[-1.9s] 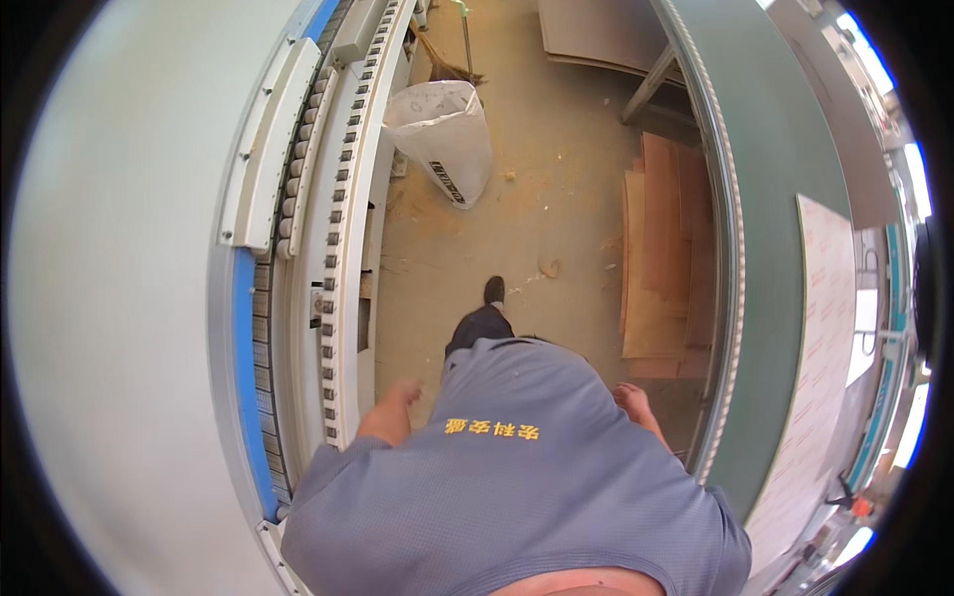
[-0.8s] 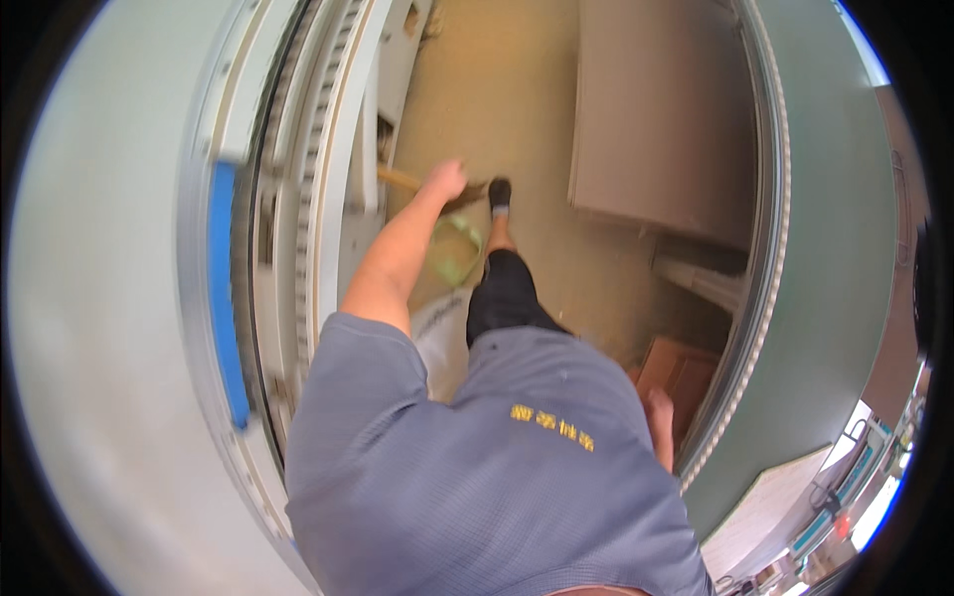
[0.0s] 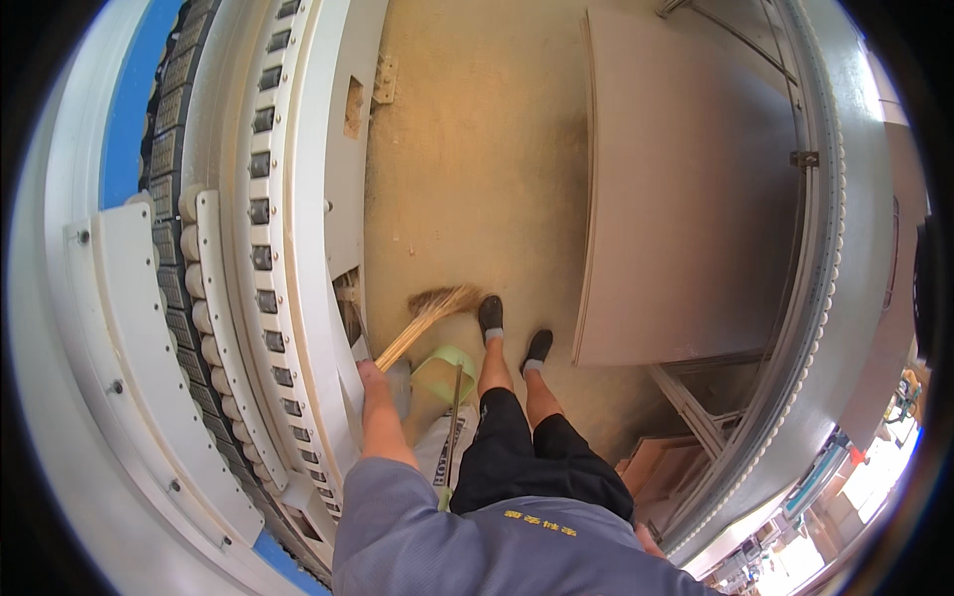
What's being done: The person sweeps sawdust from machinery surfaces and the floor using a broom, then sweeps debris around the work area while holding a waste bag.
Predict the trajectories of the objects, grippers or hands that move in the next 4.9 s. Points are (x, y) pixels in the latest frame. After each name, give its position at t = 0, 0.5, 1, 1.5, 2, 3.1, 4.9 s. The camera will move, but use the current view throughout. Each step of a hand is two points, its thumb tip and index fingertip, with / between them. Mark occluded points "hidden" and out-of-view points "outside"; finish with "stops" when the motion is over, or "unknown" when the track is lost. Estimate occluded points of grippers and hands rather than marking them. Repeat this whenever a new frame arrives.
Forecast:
straw hand broom: (416, 328) (486, 159) outside hidden hidden (275, 71) (390, 416)
left hand: (373, 367)/(368, 365) (467, 261)/(454, 256) outside unknown
right hand: (620, 531)/(621, 525) (640, 449)/(637, 443) (656, 319)/(653, 313) (642, 148)/(634, 151) (673, 101)/(666, 107) (643, 73)/(638, 81) (617, 74)/(605, 71)

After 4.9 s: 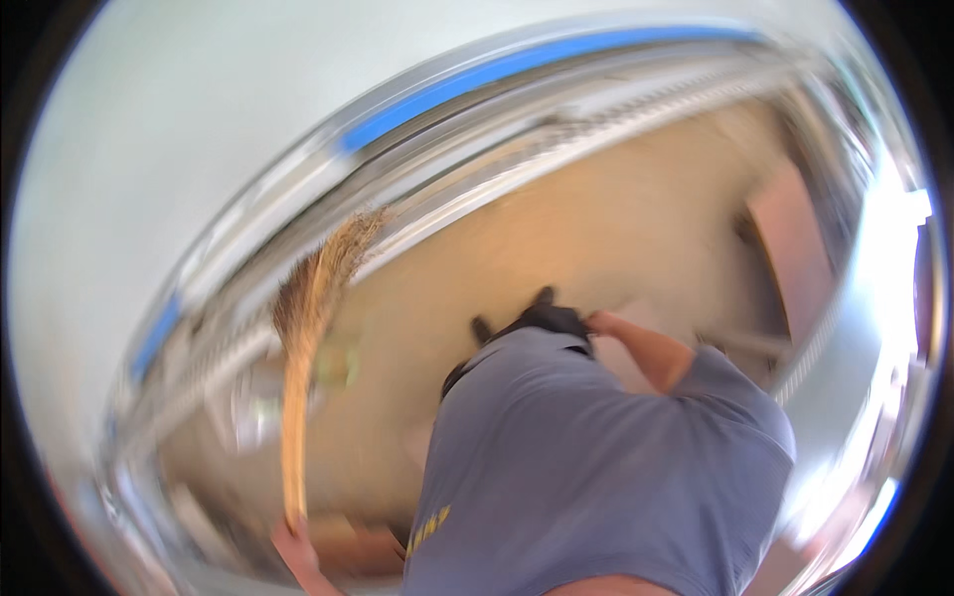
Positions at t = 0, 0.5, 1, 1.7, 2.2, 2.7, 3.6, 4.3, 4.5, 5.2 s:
straw hand broom: (301, 365) (633, 203) (704, 174) (777, 133) (817, 137) (818, 137) (820, 148) (805, 105) (785, 81) (807, 123)
left hand: (300, 515)/(294, 515) (544, 247)/(544, 225) (670, 182)/(664, 181) (764, 136)/(761, 138) (801, 123)/(794, 127) (783, 73)/(781, 74) (782, 54)/(780, 44) stops
right hand: (588, 336)/(584, 328) (589, 361)/(586, 366) (599, 350)/(595, 347) (741, 218)/(735, 220) (806, 135)/(805, 138) (807, 137)/(809, 142) (811, 138)/(812, 143) (797, 101)/(798, 105) (783, 82)/(782, 86) (800, 113)/(801, 120)

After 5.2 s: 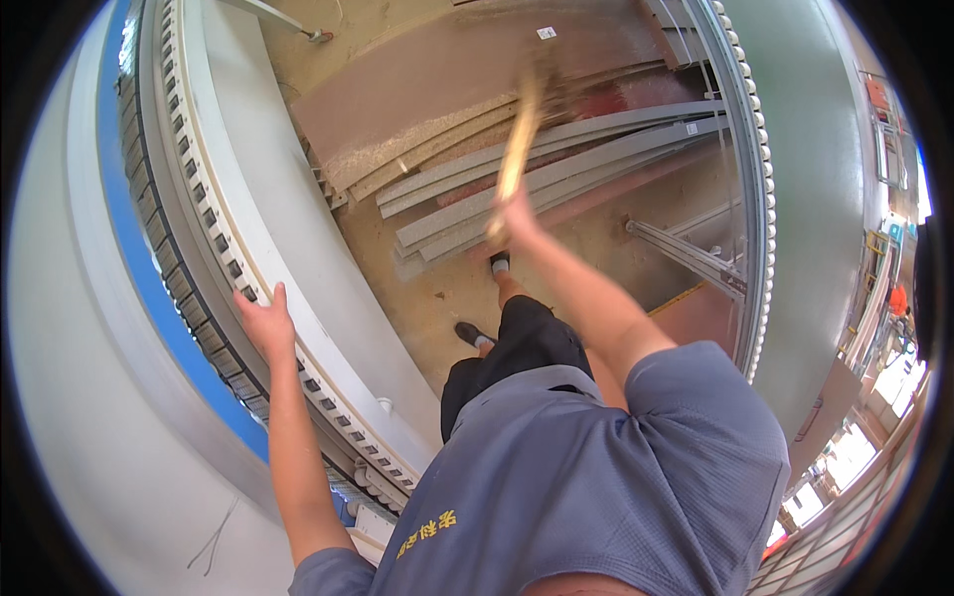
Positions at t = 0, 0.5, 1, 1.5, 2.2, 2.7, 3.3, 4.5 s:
straw hand broom: (522, 142) (433, 285) (456, 357) (452, 349) (481, 269) (479, 244) (474, 276) (478, 149)
left hand: (278, 285)/(236, 287) (274, 265)/(236, 268) (276, 259)/(243, 261) (275, 256)/(240, 260) (273, 259)/(229, 257) (268, 270)/(227, 268) (275, 264)/(235, 261) (288, 278)/(246, 274)
right hand: (493, 200)/(509, 177) (494, 369)/(483, 318) (496, 428)/(494, 375) (495, 428)/(493, 365) (516, 361)/(512, 300) (515, 340)/(507, 281) (511, 365)/(513, 305) (531, 255)/(533, 201)

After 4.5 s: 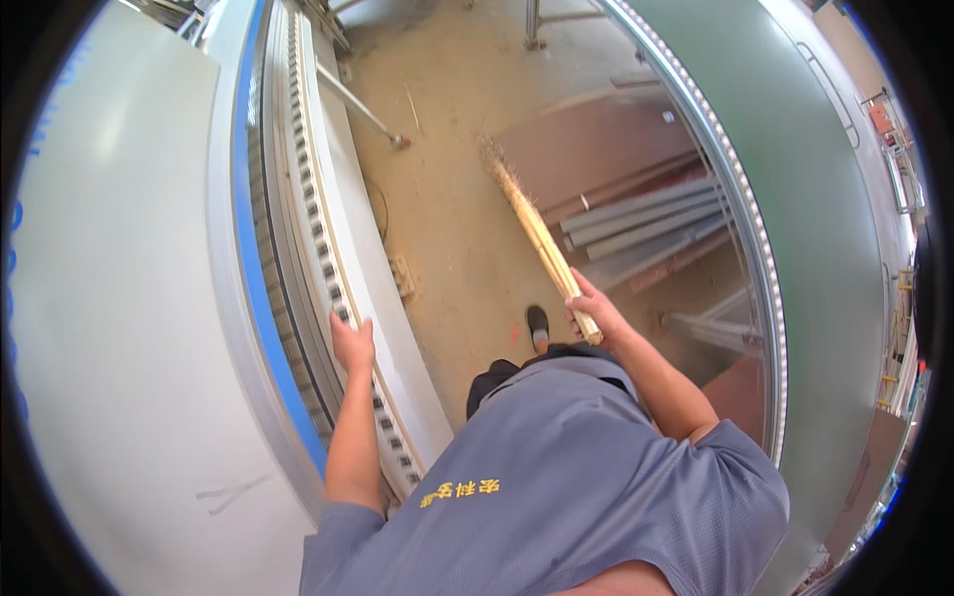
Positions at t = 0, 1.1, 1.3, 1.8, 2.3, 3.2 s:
straw hand broom: (534, 226) (454, 3) outside (456, 17) (387, 18) (369, 54)
left hand: (370, 319)/(333, 307) (311, 48)/(286, 47) (305, 52)/(285, 59) (282, 81)/(259, 84) (309, 66)/(285, 69) (308, 58)/(286, 62)
right hand: (572, 303)/(574, 269) (481, 28)/(484, 19) (473, 4)/outside (468, 34)/(468, 31) (417, 18)/(413, 17) (389, 58)/(386, 57)

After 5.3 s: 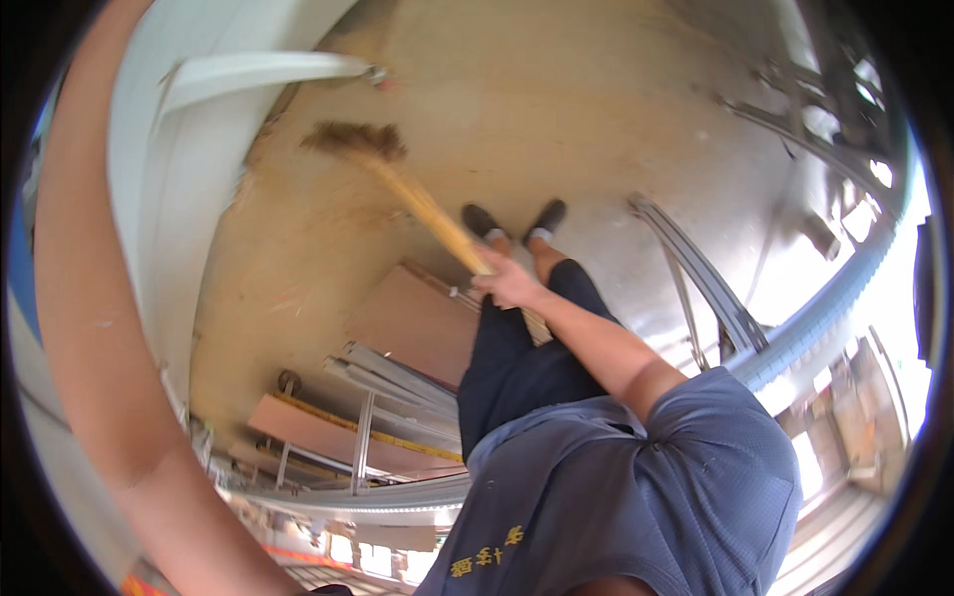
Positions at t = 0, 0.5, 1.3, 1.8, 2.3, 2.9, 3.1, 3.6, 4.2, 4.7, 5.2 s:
straw hand broom: (414, 201) (686, 147) (562, 125) (746, 153) (681, 178) (477, 221) (563, 240) (462, 238) (419, 216) (255, 312) (393, 217)
right hand: (478, 279)/(477, 245) (666, 176)/(661, 179) (572, 225)/(560, 236) (709, 149)/(715, 157) (658, 149)/(651, 158) (463, 181)/(456, 194) (534, 182)/(531, 198) (415, 182)/(422, 191) (370, 196)/(363, 174) (264, 273)/(244, 279) (384, 218)/(386, 212)

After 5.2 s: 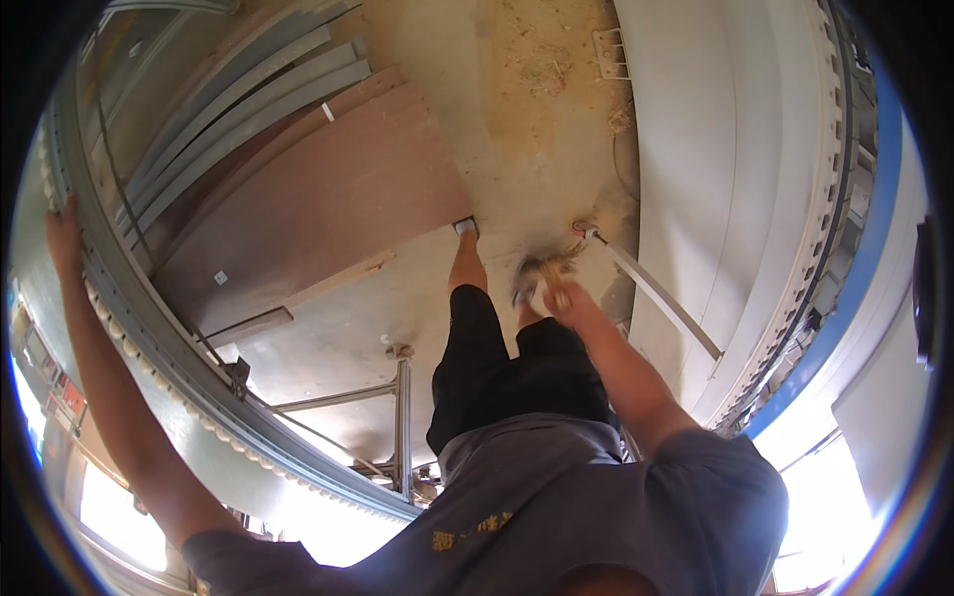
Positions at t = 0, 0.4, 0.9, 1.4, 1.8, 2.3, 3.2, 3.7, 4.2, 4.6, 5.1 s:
straw hand broom: (549, 283) (501, 8) (615, 170) outside (598, 95) (593, 92) (501, 96) (527, 99) (629, 196) (623, 189) (594, 74)
left hand: (71, 195)/(61, 213) (65, 201)/(57, 208) (58, 187)/(44, 208) (57, 196)/(40, 220) (59, 197)/(43, 219) (59, 199)/(42, 220) (598, 112)/(599, 111) outside unknown
right hand: (554, 280)/(551, 275) (491, 38)/(493, 29) (577, 208)/(589, 194) (518, 3)/outside (576, 174)/(597, 147) (580, 169)/(592, 144) (583, 197)/(576, 169) (591, 201)/(590, 166) (644, 283)/(654, 264) (617, 183)/(619, 186) (589, 114)/(588, 115)

